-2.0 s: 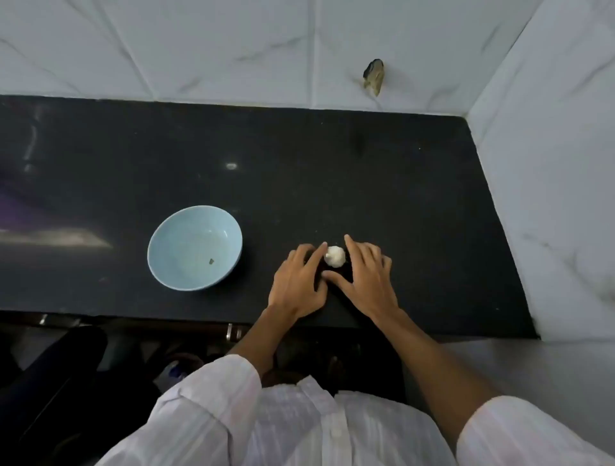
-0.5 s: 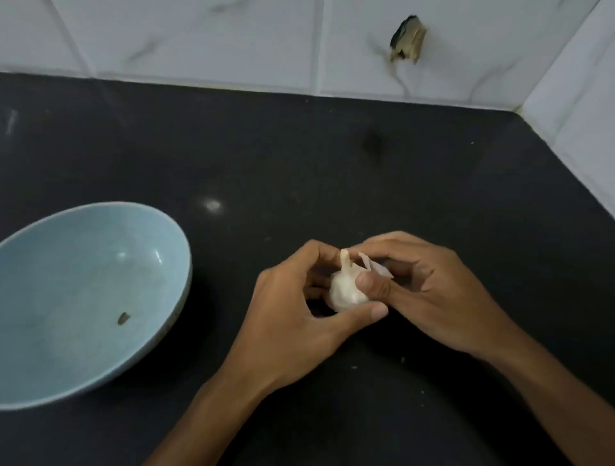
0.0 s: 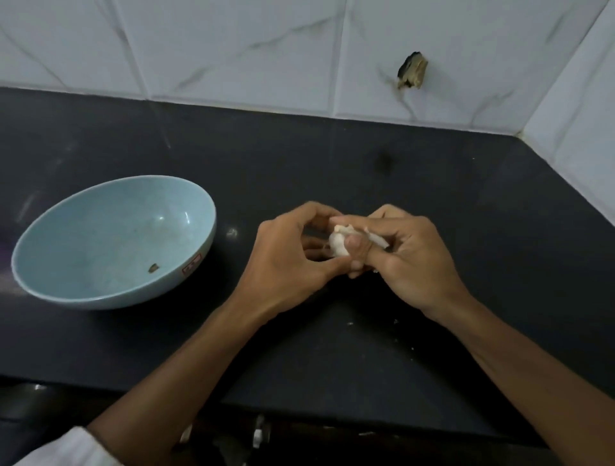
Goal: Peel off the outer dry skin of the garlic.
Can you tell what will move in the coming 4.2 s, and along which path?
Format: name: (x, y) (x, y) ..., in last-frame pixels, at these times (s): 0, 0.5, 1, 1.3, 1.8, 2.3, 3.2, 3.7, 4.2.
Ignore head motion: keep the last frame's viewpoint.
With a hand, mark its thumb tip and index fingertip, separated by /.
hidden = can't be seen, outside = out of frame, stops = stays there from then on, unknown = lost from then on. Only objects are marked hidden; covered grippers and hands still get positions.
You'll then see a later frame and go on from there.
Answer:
white garlic bulb: (341, 242) (344, 260) (323, 232) (330, 237) (329, 225) (327, 222) (339, 241) (334, 229) (326, 220)
pile of dry garlic skins: hidden hidden (354, 209) (355, 216) (306, 295) stops
left hand: (362, 266)/(344, 220) (346, 284)/(342, 232) (348, 233)/(334, 225) (346, 254)/(332, 218) (332, 229)/(324, 211) (347, 236)/(335, 209) (347, 259)/(332, 239) (345, 236)/(348, 215) (326, 223)/(326, 206)
right hand: (346, 236)/(335, 218) (345, 232)/(332, 240) (338, 203)/(333, 219) (367, 205)/(358, 221) (360, 192)/(349, 184) (336, 214)/(335, 209) (353, 218)/(339, 231) (352, 209)/(346, 209) (361, 214)/(354, 216)

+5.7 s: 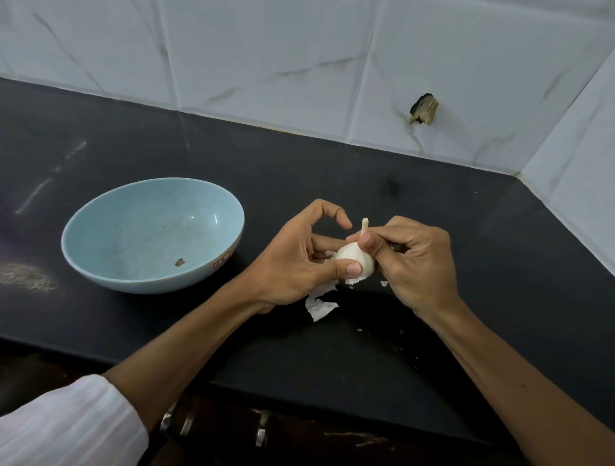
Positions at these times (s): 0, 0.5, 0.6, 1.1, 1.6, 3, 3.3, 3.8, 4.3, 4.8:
white garlic bulb: (354, 261) (353, 257) (344, 252) (345, 235) (360, 223) (342, 231) (348, 224) (352, 231) (349, 243) (351, 228)
left hand: (359, 268)/(345, 229) (355, 254)/(352, 230) (366, 259)/(355, 243) (354, 246)/(352, 222) (355, 232)/(350, 218) (349, 233)/(347, 217) (354, 234)/(347, 217) (365, 255)/(336, 206) (363, 267)/(344, 223) (350, 232)/(351, 216)
right hand: (356, 231)/(351, 231) (352, 226)/(352, 230) (349, 225)/(350, 233) (382, 202)/(353, 225) (356, 228)/(361, 221) (355, 229)/(353, 219) (354, 237)/(363, 215) (351, 227)/(348, 214) (362, 233)/(351, 220) (370, 217)/(365, 218)

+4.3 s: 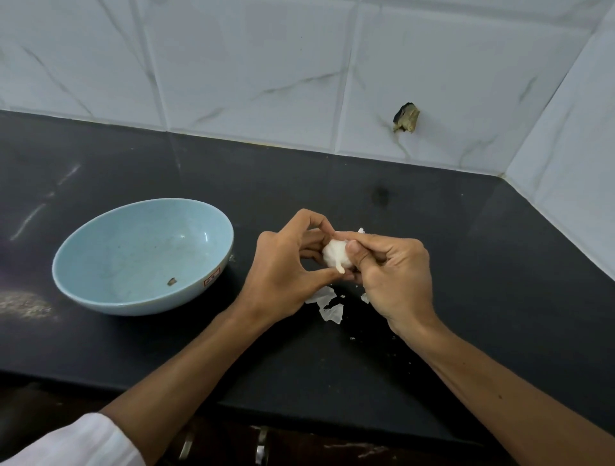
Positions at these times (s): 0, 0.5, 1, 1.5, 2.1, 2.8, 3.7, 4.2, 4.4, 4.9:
white garlic bulb: (337, 254) (338, 238) (335, 245) (346, 251) (344, 258) (338, 247) (342, 248) (343, 244) (330, 244) (324, 241)
left hand: (352, 276)/(331, 234) (338, 242)/(338, 226) (342, 247)/(335, 226) (339, 243)/(330, 230) (347, 264)/(315, 239) (348, 259)/(321, 231) (355, 257)/(348, 235) (343, 243)/(346, 230) (321, 242)/(336, 231) (327, 232)/(331, 228)
right hand: (349, 243)/(338, 230) (357, 227)/(352, 228) (368, 237)/(355, 235) (344, 232)/(330, 225) (351, 231)/(343, 232) (347, 226)/(349, 227) (358, 226)/(353, 229) (358, 219)/(355, 229) (346, 223)/(343, 233) (350, 233)/(351, 244)

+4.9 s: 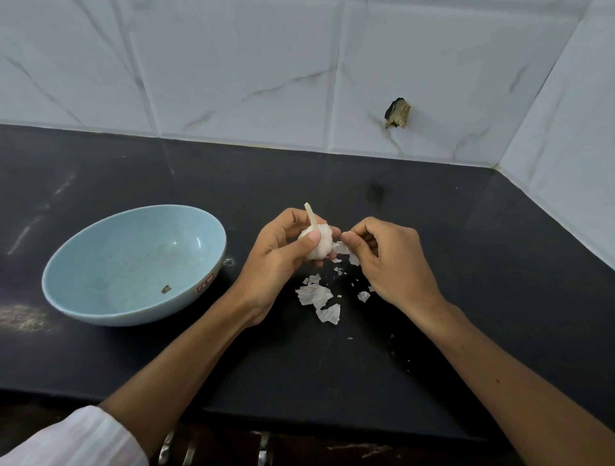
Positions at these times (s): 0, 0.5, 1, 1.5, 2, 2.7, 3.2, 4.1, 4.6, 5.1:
white garlic bulb: (317, 241) (331, 238) (342, 252) (327, 240) (331, 246) (328, 232) (326, 233) (331, 236) (328, 230) (324, 240)
left hand: (320, 231)/(325, 227) (331, 233)/(322, 228) (333, 242)/(331, 241) (312, 222)/(323, 236) (338, 250)/(324, 230) (325, 226)/(335, 218) (333, 232)/(324, 229) (329, 229)/(343, 224) (324, 223)/(329, 230) (316, 215)/(329, 237)
right hand: (344, 232)/(346, 242) (324, 235)/(317, 229) (348, 222)/(337, 230) (359, 211)/(351, 214) (337, 227)/(327, 224) (356, 235)/(341, 219) (339, 221)/(317, 238) (350, 218)/(335, 244) (350, 211)/(343, 207) (333, 221)/(322, 258)

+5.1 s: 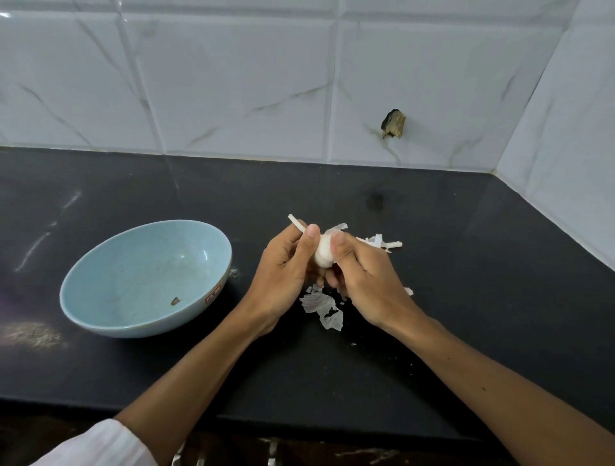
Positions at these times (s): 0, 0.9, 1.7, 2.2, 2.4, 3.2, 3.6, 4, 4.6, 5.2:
white garlic bulb: (326, 250) (327, 252) (290, 236) (284, 236) (286, 237) (294, 237) (296, 235) (297, 235) (305, 239) (308, 243)
pile of dry garlic skins: (323, 307) (323, 307) (323, 307) (323, 307) (323, 307) (369, 268) (357, 269) (387, 246) (378, 250) (398, 267)
garlic clove: hidden hidden (318, 248) (290, 280) stops
left hand: (317, 226)/(330, 247) (315, 229)/(332, 247) (274, 212)/(298, 226) (265, 214)/(287, 226) (268, 215)/(290, 227) (278, 213)/(300, 221) (282, 209)/(305, 216) (282, 211)/(302, 215) (292, 214)/(307, 223) (294, 217)/(313, 230)
right hand: (334, 231)/(324, 267) (344, 232)/(334, 257) (328, 237)/(313, 254) (288, 261)/(288, 269) (286, 260)/(284, 256) (304, 306)/(295, 282) (334, 263)/(328, 247) (323, 269)/(311, 263) (369, 294)/(324, 289) (375, 260)/(350, 268)

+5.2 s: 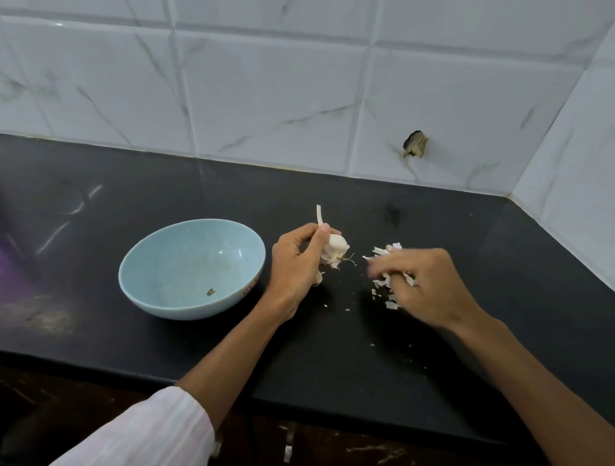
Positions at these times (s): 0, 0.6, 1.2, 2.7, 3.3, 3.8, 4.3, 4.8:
white garlic bulb: (334, 249) (342, 241) (346, 248) (342, 244) (344, 245) (347, 249) (349, 250) (335, 241)
left hand: (324, 224)/(340, 237) (349, 242)/(344, 241) (350, 252)/(343, 257) (338, 239)/(334, 230) (353, 242)/(344, 225) (354, 250)/(353, 235) (348, 243)/(343, 230) (324, 223)/(329, 217)
right hand: (396, 270)/(372, 275) (352, 227)/(333, 234) (362, 246)/(340, 249) (362, 228)/(355, 230) (357, 231)/(342, 227) (368, 241)/(350, 237) (367, 233)/(352, 241) (334, 254)/(332, 261)

